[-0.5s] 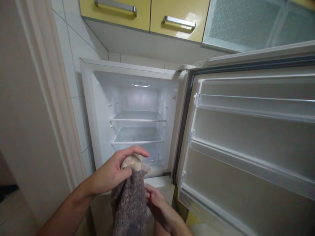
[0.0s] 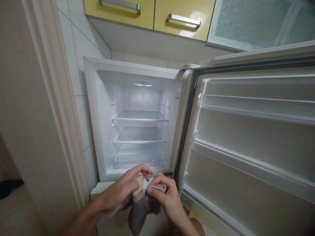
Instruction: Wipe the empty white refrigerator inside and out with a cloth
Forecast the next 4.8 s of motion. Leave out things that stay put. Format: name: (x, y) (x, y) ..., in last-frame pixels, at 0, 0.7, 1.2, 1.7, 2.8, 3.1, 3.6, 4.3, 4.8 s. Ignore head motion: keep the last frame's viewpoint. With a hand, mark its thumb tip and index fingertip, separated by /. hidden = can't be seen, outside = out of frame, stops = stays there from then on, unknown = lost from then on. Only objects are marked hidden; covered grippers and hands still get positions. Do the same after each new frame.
gray-brown patterned cloth with beige trim: (143, 206) (153, 223) (153, 221) (150, 230) (149, 227) (151, 222) (172, 212) (181, 212) (199, 219)
left hand: (137, 188)/(151, 176) (156, 203)/(152, 192) (147, 215)/(148, 217) (136, 220)/(141, 221) (130, 217)/(148, 213) (134, 208)/(145, 205) (147, 205)/(146, 197) (164, 213)/(168, 211) (177, 211)/(179, 212)
right hand: (147, 190)/(149, 189) (154, 191)/(158, 196) (156, 206)/(164, 206) (156, 222)/(162, 225) outside/(161, 222) (156, 199)/(162, 205) (170, 177)/(178, 189) (186, 171)/(196, 187) (207, 176)/(218, 192)

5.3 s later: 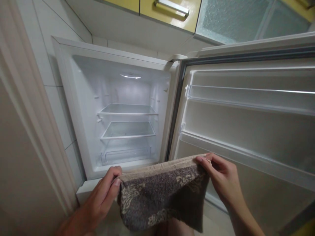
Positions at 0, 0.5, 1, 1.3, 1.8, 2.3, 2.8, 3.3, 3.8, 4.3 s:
gray-brown patterned cloth with beige trim: (162, 193) (146, 199) (131, 203) (131, 200) (125, 206) (135, 220) (134, 216) (139, 212) (135, 195) (126, 212)
left hand: (118, 177)/(121, 180) (101, 170)/(103, 171) (79, 183)/(81, 191) (84, 203)/(101, 186) (88, 188)/(107, 179) (131, 183)/(134, 182) (142, 182)/(137, 187) (127, 191)/(124, 183) (119, 198)/(126, 187) (118, 192)/(115, 191)
right hand: (197, 156)/(201, 168) (186, 152)/(195, 168) (174, 150)/(184, 156) (157, 151)/(162, 154) (151, 148)/(156, 153) (133, 183)/(135, 170) (139, 197)/(141, 172) (152, 184)/(152, 172) (148, 139)/(150, 133) (134, 186)/(139, 167)

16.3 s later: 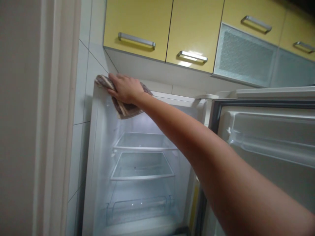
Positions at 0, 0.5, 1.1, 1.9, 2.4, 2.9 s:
gray-brown patterned cloth with beige trim: (124, 97) (179, 101) (107, 92) (94, 163) (87, 214) outside
right hand: (106, 89)/(111, 81) (169, 79)/(174, 90) (76, 73)/(87, 90) (62, 198)/(75, 182) outside outside

